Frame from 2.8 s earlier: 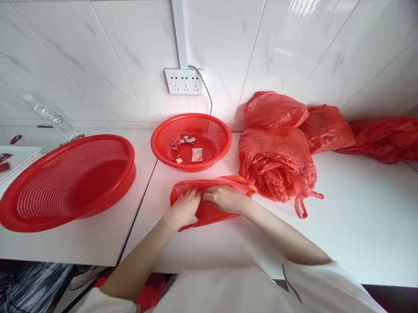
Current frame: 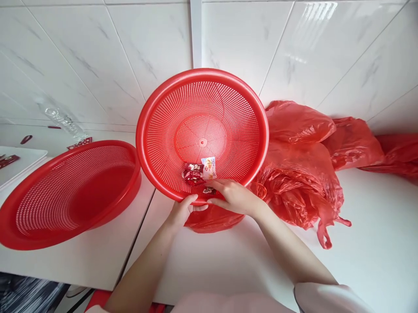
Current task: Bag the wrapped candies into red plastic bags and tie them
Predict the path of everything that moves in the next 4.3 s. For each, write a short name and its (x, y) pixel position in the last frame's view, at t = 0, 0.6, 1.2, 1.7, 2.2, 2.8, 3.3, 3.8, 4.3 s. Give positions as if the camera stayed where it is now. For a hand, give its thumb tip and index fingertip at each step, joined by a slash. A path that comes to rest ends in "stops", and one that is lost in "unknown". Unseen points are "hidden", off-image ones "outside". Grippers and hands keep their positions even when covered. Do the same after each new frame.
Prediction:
red plastic colander basket: (202, 136) (186, 137) (208, 142) (229, 149) (206, 139) (189, 132) (186, 131) (227, 141) (207, 137)
dark red wrapped candy: (209, 190) (218, 186) hidden hidden (236, 208) stops
red and white wrapped candy: (193, 176) (193, 176) (193, 176) (209, 183) (220, 178) (221, 185) (222, 210) stops
small red and gold wrapped candy: (189, 177) (189, 177) (189, 177) (189, 177) (189, 177) (189, 177) (189, 177) (206, 186) (220, 176)
left hand: (199, 193)/(199, 181) (192, 189)/(192, 179) (205, 197)/(201, 181) (215, 204)/(213, 188) (202, 195)/(204, 183) (194, 190)/(192, 177) (193, 189)/(191, 178) (212, 204)/(212, 188) (203, 197)/(204, 182)
right hand: (210, 200)/(204, 186) (217, 191)/(214, 192) (211, 188)/(206, 178) (209, 185)/(205, 174) (220, 175)/(216, 168) (221, 184)/(217, 179) (226, 185)/(222, 184) (212, 190)/(201, 182) (223, 178)/(214, 174)

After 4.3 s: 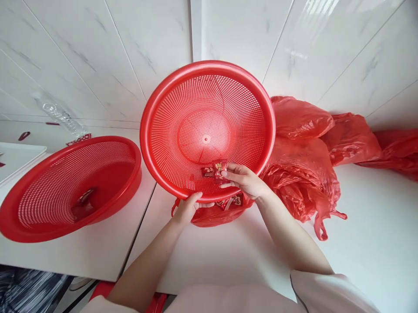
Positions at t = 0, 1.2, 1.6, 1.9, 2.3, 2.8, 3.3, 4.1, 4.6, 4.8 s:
red plastic colander basket: (207, 132) (184, 127) (223, 136) (219, 134) (195, 124) (179, 122) (209, 126) (196, 124) (191, 127) (193, 127)
small red and gold wrapped candy: (221, 170) hidden hidden hidden hidden (198, 201) stops
dark red wrapped candy: (208, 171) (208, 171) (214, 176) (211, 185) (217, 184) (217, 205) stops
white and orange wrapped candy: (202, 158) (202, 158) (202, 158) (202, 158) (202, 158) (202, 158) (218, 187) (225, 175) (225, 169) (226, 170)
left hand: (204, 191)/(204, 177) (193, 184)/(191, 170) (208, 195)/(208, 180) (205, 193)/(206, 180) (195, 186)/(195, 175) (191, 183)/(188, 171) (195, 187)/(196, 181) (193, 185)/(192, 177) stops
right hand: (223, 172)/(214, 168) (219, 201)/(209, 198) (215, 185)/(211, 175) (214, 187)/(207, 182) (221, 178)/(212, 175) (226, 173)/(227, 177) (222, 190)/(213, 185) (225, 175)/(225, 175) (227, 164)/(218, 173) (229, 161)/(219, 172)

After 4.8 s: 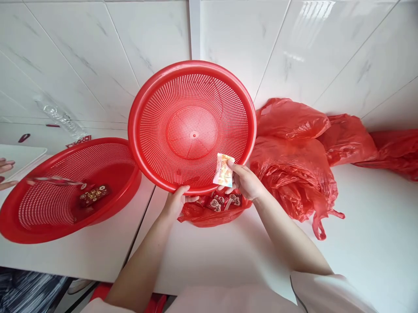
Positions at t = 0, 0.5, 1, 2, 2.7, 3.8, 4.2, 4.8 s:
red plastic colander basket: (192, 129) (192, 133) (200, 133) (186, 128) (249, 81) (35, 243) (34, 243) (56, 205)
red plastic colander basket: (71, 190) (71, 190) (71, 190) (71, 190) (71, 191) hidden hidden (187, 149)
white and orange wrapped candy: (224, 170) (227, 164) (212, 170) (209, 208) (209, 208) (209, 208) (209, 208) hidden
left hand: (191, 185)/(190, 176) (191, 185)/(191, 180) (194, 187)/(195, 180) (188, 187)/(194, 187) (128, 192)/(127, 189) unknown
right hand: (226, 162)/(218, 173) (235, 155)/(220, 168) (217, 181)/(214, 167) (225, 176)/(226, 165) (277, 159)/(287, 147) (204, 207)/(206, 190) (119, 230)/(123, 209) (167, 226)/(156, 209)

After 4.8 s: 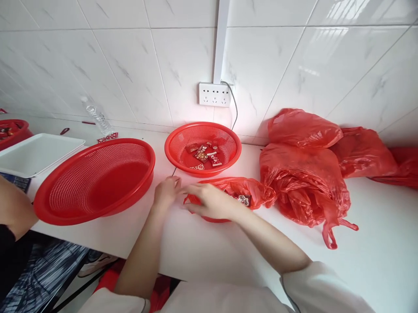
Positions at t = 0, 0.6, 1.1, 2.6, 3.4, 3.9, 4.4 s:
red plastic bag: (230, 197) (235, 190) (244, 196) (233, 199) (232, 199) stops
right hand: (186, 206)/(177, 192) (298, 158)/(301, 147) (267, 173)/(267, 162) (252, 172)/(249, 161) (247, 167)/(244, 158) (246, 165)/(242, 158) (244, 182)/(241, 180)

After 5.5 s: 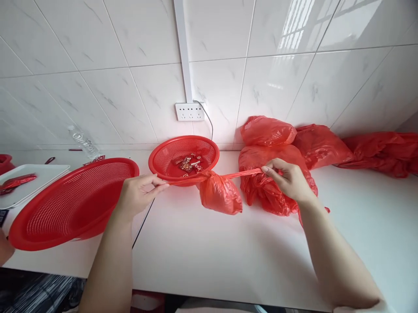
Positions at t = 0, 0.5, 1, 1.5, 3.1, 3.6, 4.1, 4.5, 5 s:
red plastic bag: (221, 193) (229, 216) (347, 242) (399, 204) (399, 204) (399, 204) (399, 204) hidden hidden
bundle of red plastic bags: (267, 131) (267, 131) (267, 131) (267, 131) (220, 205) (273, 133) (238, 144) stops
red plastic bag: hidden hidden hidden hidden hidden hidden hidden (223, 184) (216, 200)
left hand: (168, 185)/(166, 187) (183, 185)/(186, 189) (190, 191)/(191, 196) (191, 192)/(191, 196) (208, 211)/(203, 182) unknown
right hand: (260, 169)/(265, 176) (234, 202)/(233, 187) (370, 237)/(349, 225) (393, 188)/(402, 189) (248, 189)/(242, 187) (291, 135)/(289, 136) (209, 200)/(205, 174) (245, 158)/(246, 165) (229, 191)/(231, 196)

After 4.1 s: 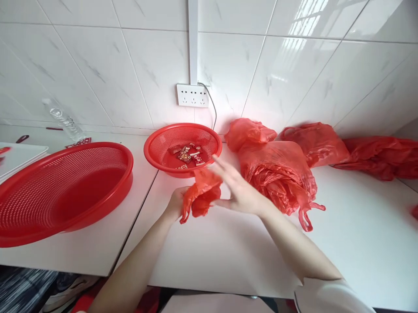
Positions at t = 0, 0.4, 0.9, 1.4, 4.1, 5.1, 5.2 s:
red plastic bag: hidden (230, 179) (221, 193) (218, 193) (203, 204) (196, 206) (200, 204)
right hand: (216, 196)/(212, 168) (258, 153)/(257, 160) (239, 188)/(240, 194) (214, 197)/(212, 195) (225, 213)/(211, 192) (209, 202)/(201, 184) (208, 195)/(200, 185)

